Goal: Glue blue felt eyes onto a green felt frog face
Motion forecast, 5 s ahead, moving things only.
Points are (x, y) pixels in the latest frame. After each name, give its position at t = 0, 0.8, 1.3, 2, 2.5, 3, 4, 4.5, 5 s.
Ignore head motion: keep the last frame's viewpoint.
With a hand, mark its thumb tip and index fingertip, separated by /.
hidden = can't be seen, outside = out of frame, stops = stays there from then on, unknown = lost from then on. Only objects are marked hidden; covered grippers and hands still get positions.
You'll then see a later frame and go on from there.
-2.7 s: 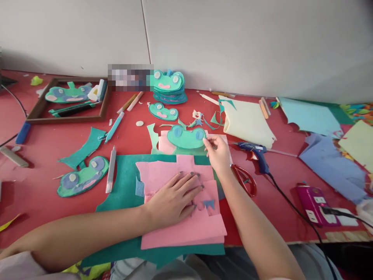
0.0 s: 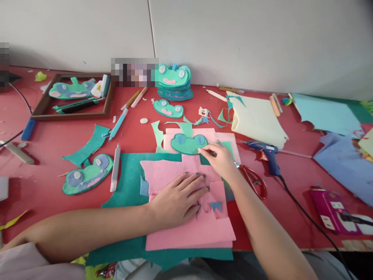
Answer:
thin wooden toothpick: (200, 149) (185, 156) (195, 153) (199, 157) stops
left hand: (199, 207)/(209, 190) (200, 206)/(208, 190) (200, 206)/(208, 191) (199, 207)/(209, 190) (199, 206)/(210, 190) (196, 199)/(199, 175) stops
right hand: (201, 149)/(201, 154) (184, 156)/(184, 158) (196, 151)/(196, 153) (200, 155)/(200, 158) (197, 159)/(198, 160) (199, 156)/(199, 158) (198, 157)/(197, 158) stops

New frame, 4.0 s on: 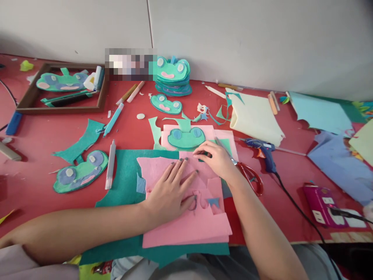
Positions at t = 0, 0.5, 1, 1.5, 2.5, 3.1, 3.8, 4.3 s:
thin wooden toothpick: (195, 156) (196, 156) (195, 155) (197, 153) (195, 153) (195, 151) (195, 158) (201, 149)
right hand: (197, 154)/(195, 155) (198, 156)/(194, 158) (198, 155)/(194, 157) (199, 152)/(196, 154) (197, 154)/(195, 156) (198, 151)/(195, 153) (198, 156)/(196, 159) (203, 148)/(202, 151)

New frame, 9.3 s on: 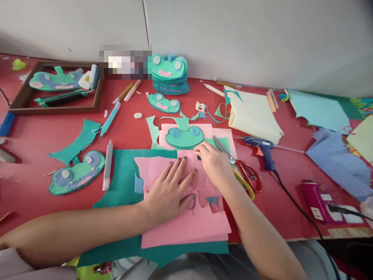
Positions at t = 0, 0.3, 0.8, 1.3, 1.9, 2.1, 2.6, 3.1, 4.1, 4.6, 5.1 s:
thin wooden toothpick: (195, 152) (201, 148) (197, 154) (197, 152) (194, 155) (194, 156) (194, 155) (200, 159) (210, 155) (205, 166) (204, 165)
right hand: (197, 153)/(196, 153) (202, 149)/(200, 150) (197, 155)/(197, 155) (199, 153)/(197, 155) (197, 153)/(194, 155) (195, 155)/(193, 157) (195, 155)/(194, 158) (201, 157)/(200, 160) (211, 155)/(211, 158) (205, 165)/(205, 167) (206, 162)/(204, 167)

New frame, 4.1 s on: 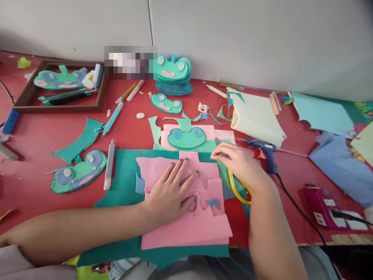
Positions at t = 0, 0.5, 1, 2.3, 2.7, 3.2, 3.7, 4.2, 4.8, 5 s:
thin wooden toothpick: (213, 157) (207, 168) (206, 167) (213, 162) (211, 164) (217, 151) hidden hidden (213, 150) (211, 149)
right hand: (213, 157)/(213, 160) (207, 166)/(207, 168) (208, 164)/(206, 168) (215, 160)/(215, 163) (212, 162)/(213, 165) (218, 152)/(218, 153) (346, 158)/(278, 145) (333, 145)/(364, 131) (215, 149)/(214, 147) (211, 149)/(212, 150)

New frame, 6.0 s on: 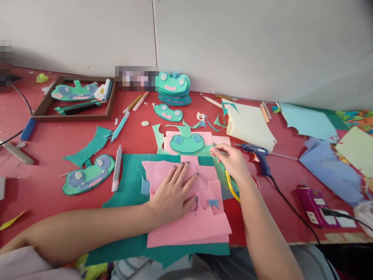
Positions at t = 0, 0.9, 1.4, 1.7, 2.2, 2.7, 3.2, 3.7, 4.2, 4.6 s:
white marker pen: (117, 169) (117, 169) (118, 171) (202, 153) (223, 158) (217, 157) stops
right hand: (212, 149)/(212, 152) (142, 160)/(132, 162) (123, 164)/(120, 170) (187, 148)/(183, 145) (213, 149)/(206, 151) (199, 151)/(203, 157) (196, 153)/(200, 160) (196, 153)/(200, 160) (197, 152)/(201, 159) (197, 152)/(199, 157)

